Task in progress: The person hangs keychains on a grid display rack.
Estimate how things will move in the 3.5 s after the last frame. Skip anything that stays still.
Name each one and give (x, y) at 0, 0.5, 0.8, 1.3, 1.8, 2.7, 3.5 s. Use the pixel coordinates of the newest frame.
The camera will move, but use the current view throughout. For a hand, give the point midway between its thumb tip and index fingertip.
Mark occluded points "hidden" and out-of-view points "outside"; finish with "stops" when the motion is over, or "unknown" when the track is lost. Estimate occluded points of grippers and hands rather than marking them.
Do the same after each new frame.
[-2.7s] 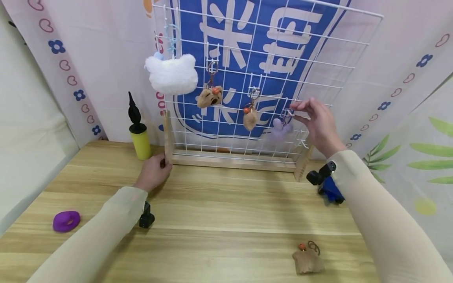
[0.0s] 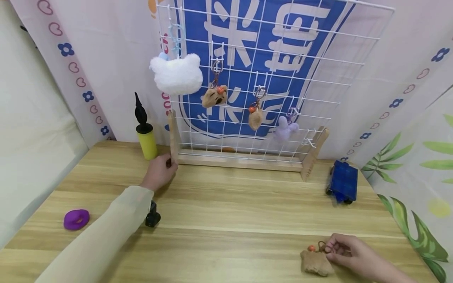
brown plush keychain with orange bead: (316, 263) (316, 260) (316, 261) (309, 227) (308, 190) (303, 167) (303, 165)
right hand: (319, 253) (322, 242) (320, 236) (318, 213) (316, 172) (310, 149) (308, 150)

